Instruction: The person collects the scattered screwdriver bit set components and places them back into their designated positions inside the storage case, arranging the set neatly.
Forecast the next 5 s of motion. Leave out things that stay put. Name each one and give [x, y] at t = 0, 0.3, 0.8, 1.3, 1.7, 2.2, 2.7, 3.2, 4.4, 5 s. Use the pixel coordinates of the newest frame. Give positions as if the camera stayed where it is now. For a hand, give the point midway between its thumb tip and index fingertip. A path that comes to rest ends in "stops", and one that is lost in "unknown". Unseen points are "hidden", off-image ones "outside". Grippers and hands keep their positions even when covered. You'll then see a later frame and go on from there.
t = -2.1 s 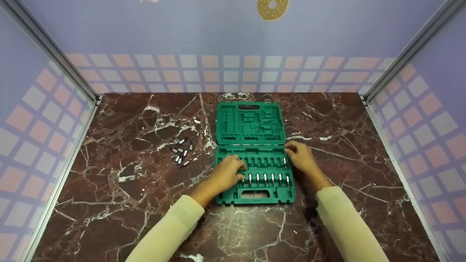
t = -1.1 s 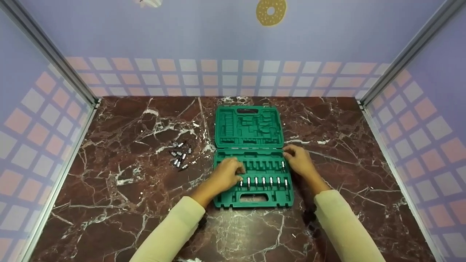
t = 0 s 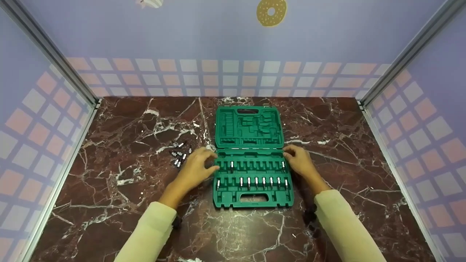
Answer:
chrome bit socket: [185, 167] [185, 167] [185, 167] [185, 167] [185, 167] [185, 167] [187, 167] [191, 166] [204, 171] [215, 170]
left hand: [217, 160] [205, 160] [193, 161] [187, 164] [186, 164] [185, 164] [186, 162] [191, 162] [204, 169] [214, 168]

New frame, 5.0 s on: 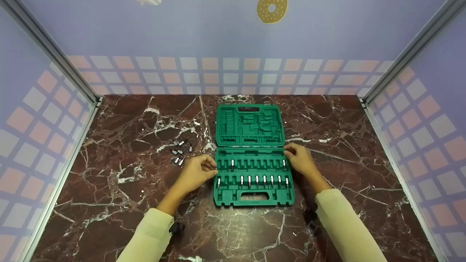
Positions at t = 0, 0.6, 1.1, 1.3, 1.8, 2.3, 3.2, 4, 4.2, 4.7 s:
chrome bit socket: [215, 169] [227, 173] [233, 176] [234, 177] stops
left hand: [214, 167] [226, 171] [231, 174] [233, 175] [233, 175] [234, 173] [234, 172] [221, 166] [214, 163] [197, 158]

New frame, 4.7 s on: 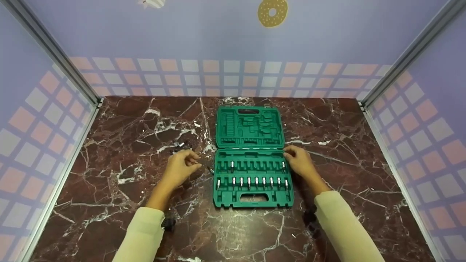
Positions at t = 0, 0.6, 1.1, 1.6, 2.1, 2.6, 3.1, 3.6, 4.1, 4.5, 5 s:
chrome bit socket: [177, 161] [177, 161] [177, 161] [177, 162] [176, 161] [175, 161] [176, 157] [183, 154] [197, 153] [210, 158] [221, 173]
left hand: [197, 159] [180, 158] [174, 160] [173, 160] [175, 159] [174, 159] [176, 153] [183, 150] [195, 150] [209, 156] [221, 171]

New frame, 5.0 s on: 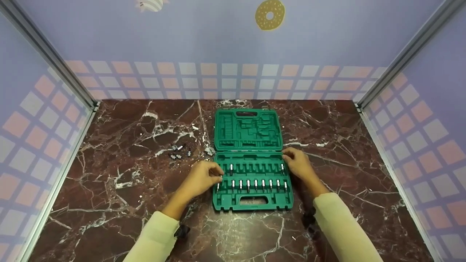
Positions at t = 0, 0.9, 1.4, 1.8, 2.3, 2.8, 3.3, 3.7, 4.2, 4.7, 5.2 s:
chrome bit socket: [221, 176] [225, 183] stops
left hand: [221, 174] [225, 177] [226, 177] [225, 177] [224, 175] [212, 165] [191, 155] [173, 153] stops

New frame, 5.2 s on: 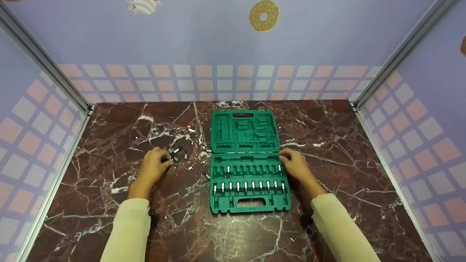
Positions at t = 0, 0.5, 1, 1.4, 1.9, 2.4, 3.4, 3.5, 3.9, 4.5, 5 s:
chrome bit socket: [170, 160] [170, 161] [175, 160] [186, 159] [202, 160] [226, 163] [260, 167] [262, 166] [269, 166] [274, 168] [273, 169]
left hand: [169, 158] [169, 158] [175, 157] [186, 156] [202, 159] [226, 162] [260, 164] [262, 164] [268, 163] [274, 163] [272, 161]

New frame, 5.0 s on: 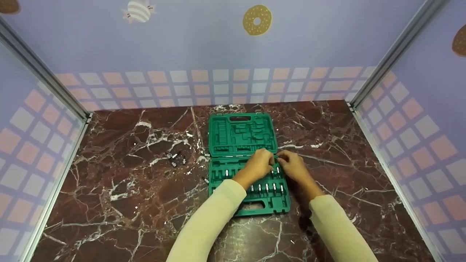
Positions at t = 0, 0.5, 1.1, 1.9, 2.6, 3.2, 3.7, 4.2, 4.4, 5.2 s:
left hand: [271, 164] [271, 162] [271, 162] [262, 158] [236, 150] [202, 146] [177, 148] [167, 152] stops

